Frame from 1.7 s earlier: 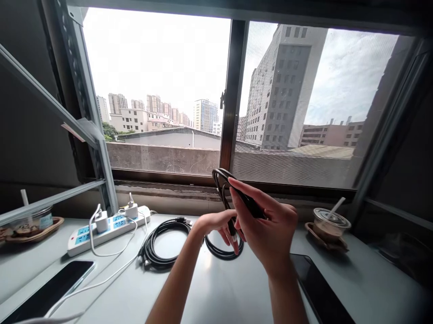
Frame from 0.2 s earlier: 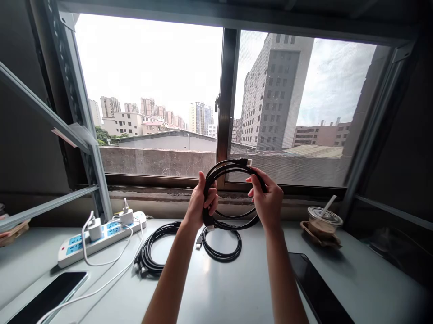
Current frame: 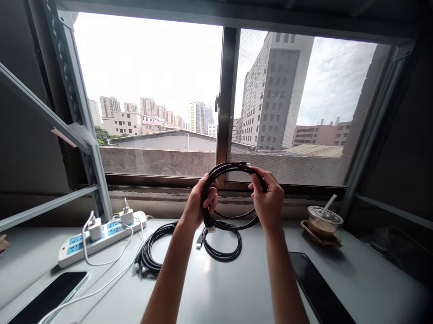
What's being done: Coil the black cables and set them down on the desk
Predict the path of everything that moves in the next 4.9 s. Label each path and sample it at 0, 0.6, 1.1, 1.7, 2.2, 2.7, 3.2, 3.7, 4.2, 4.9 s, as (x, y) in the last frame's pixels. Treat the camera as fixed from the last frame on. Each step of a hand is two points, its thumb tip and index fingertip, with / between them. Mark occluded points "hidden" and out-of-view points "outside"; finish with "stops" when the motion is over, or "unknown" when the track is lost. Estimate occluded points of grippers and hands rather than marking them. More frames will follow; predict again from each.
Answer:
black HDMI cable: (233, 196) (236, 196) (232, 204) (228, 210) (231, 226) (223, 235) stops
left hand: (209, 172)/(217, 187) (222, 177)/(221, 179) (209, 173)/(206, 191) (207, 178)/(206, 195) (226, 207)/(216, 208) (212, 219)/(210, 216) (219, 217)/(216, 212) (218, 239)/(220, 237) (223, 246)/(227, 246) (230, 255)/(234, 260)
right hand: (254, 174)/(249, 168) (255, 175)/(250, 175) (248, 181)/(236, 173) (230, 190)/(227, 186) (232, 203)/(232, 201) (230, 214)/(230, 213) (229, 213)/(227, 213) (236, 211)/(234, 211) (235, 210)/(234, 209) (246, 209)/(243, 210)

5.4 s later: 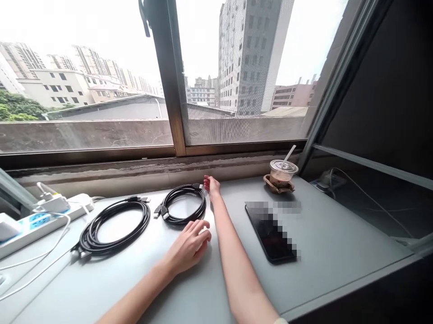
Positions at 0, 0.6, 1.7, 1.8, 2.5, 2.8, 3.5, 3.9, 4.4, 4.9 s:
black HDMI cable: (116, 225) (116, 225) (118, 229) (118, 228) (116, 225) (119, 222) (119, 219) (55, 208) (73, 195) (131, 166)
left hand: (203, 238)/(208, 243) (149, 211)/(150, 206) (149, 217)/(149, 219) (149, 217)/(148, 220) (150, 212)/(150, 221) (140, 205)/(137, 211) (154, 207)/(145, 211) (68, 205)/(64, 220) (85, 134)/(102, 140) (111, 122)/(148, 128)
right hand: (207, 174)/(205, 175) (206, 179)/(205, 180) (208, 180)/(206, 181) (208, 180)/(206, 181) (207, 178)/(205, 178) (206, 177)/(205, 178) (206, 177)/(204, 178) (213, 164)/(210, 164) (136, 173)/(145, 193) (146, 166)/(143, 161)

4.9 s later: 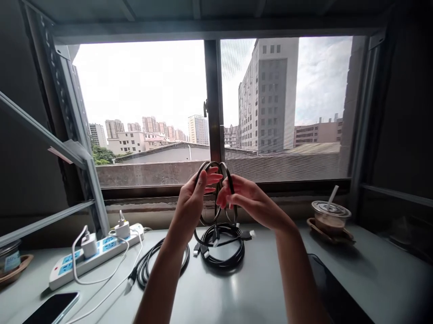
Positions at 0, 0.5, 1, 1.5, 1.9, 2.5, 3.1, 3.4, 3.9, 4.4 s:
black HDMI cable: (215, 196) (229, 197) (218, 212) (199, 220) (208, 203) (218, 202) (211, 199) (191, 211) (206, 213) (219, 215)
left hand: (208, 169)/(218, 171) (182, 169)/(185, 186) (217, 181)/(221, 192) (226, 189)/(236, 191) (206, 186)/(219, 183) (152, 166)/(170, 178) (148, 163)/(167, 195) (157, 160)/(167, 203) unknown
right hand: (224, 196)/(221, 193) (291, 165)/(280, 158) (226, 202)/(219, 190) (220, 193)/(211, 198) (265, 163)/(264, 171) (280, 168)/(272, 163) (256, 164)/(248, 157) (211, 183)/(202, 181) unknown

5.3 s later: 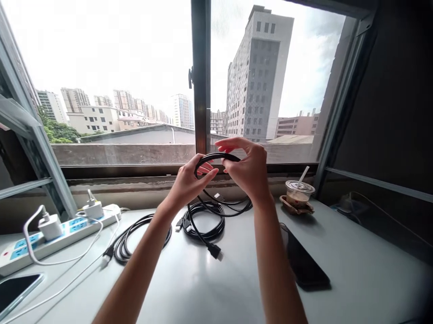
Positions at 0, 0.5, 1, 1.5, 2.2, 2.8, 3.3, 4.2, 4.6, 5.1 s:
black HDMI cable: (221, 187) (204, 169) (220, 170) (223, 158) (208, 171) (205, 174) (197, 177) (211, 181) (213, 184) (204, 190)
left hand: (221, 171)/(215, 164) (185, 151)/(179, 176) (214, 177)/(218, 196) (203, 162)/(208, 171) (187, 153)/(189, 155) (186, 148)/(192, 169) (182, 147)/(175, 167) (200, 151)/(195, 159) (202, 172)/(196, 179) (195, 170)/(189, 174)
right hand: (229, 160)/(215, 146) (218, 150)/(215, 136) (219, 148)/(212, 143) (237, 149)/(232, 141) (222, 147)/(223, 137) (219, 146)/(216, 143) (208, 148)/(202, 144) (216, 149)/(219, 147) (221, 155)/(223, 154) (212, 169)/(208, 163)

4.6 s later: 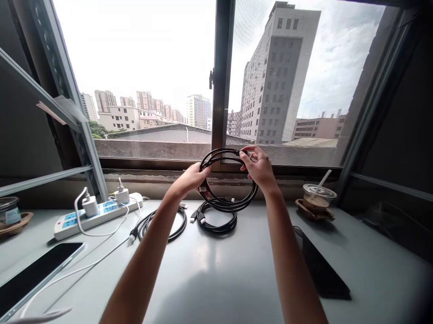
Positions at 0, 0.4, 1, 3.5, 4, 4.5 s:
black HDMI cable: (229, 179) (221, 185) (219, 208) (219, 213) stops
black HDMI cable: (161, 224) (161, 224) (161, 224) hidden hidden (162, 181)
left hand: (219, 167)/(213, 173) (211, 165)/(206, 169) (211, 201)/(207, 199) unknown
right hand: (238, 151)/(240, 151) (228, 165)/(224, 159) (220, 192)/(220, 189) (225, 163)/(221, 163) (223, 163)/(219, 162) (214, 170)/(211, 170)

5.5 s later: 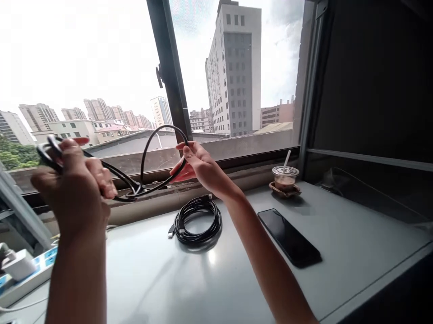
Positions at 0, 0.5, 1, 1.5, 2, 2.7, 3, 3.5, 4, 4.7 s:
black HDMI cable: (125, 171) (152, 157) (164, 171) (179, 164) (181, 191) (184, 213) (198, 214) (176, 185) (172, 188) (178, 198)
right hand: (179, 149)/(172, 151) (198, 128)/(178, 133) (232, 119)/(215, 126) (255, 104)/(235, 99) (193, 139)/(182, 150) (164, 197)/(160, 163) (187, 170)/(187, 134) (174, 169)/(130, 139) (189, 163)/(183, 157) (155, 192)/(167, 204)

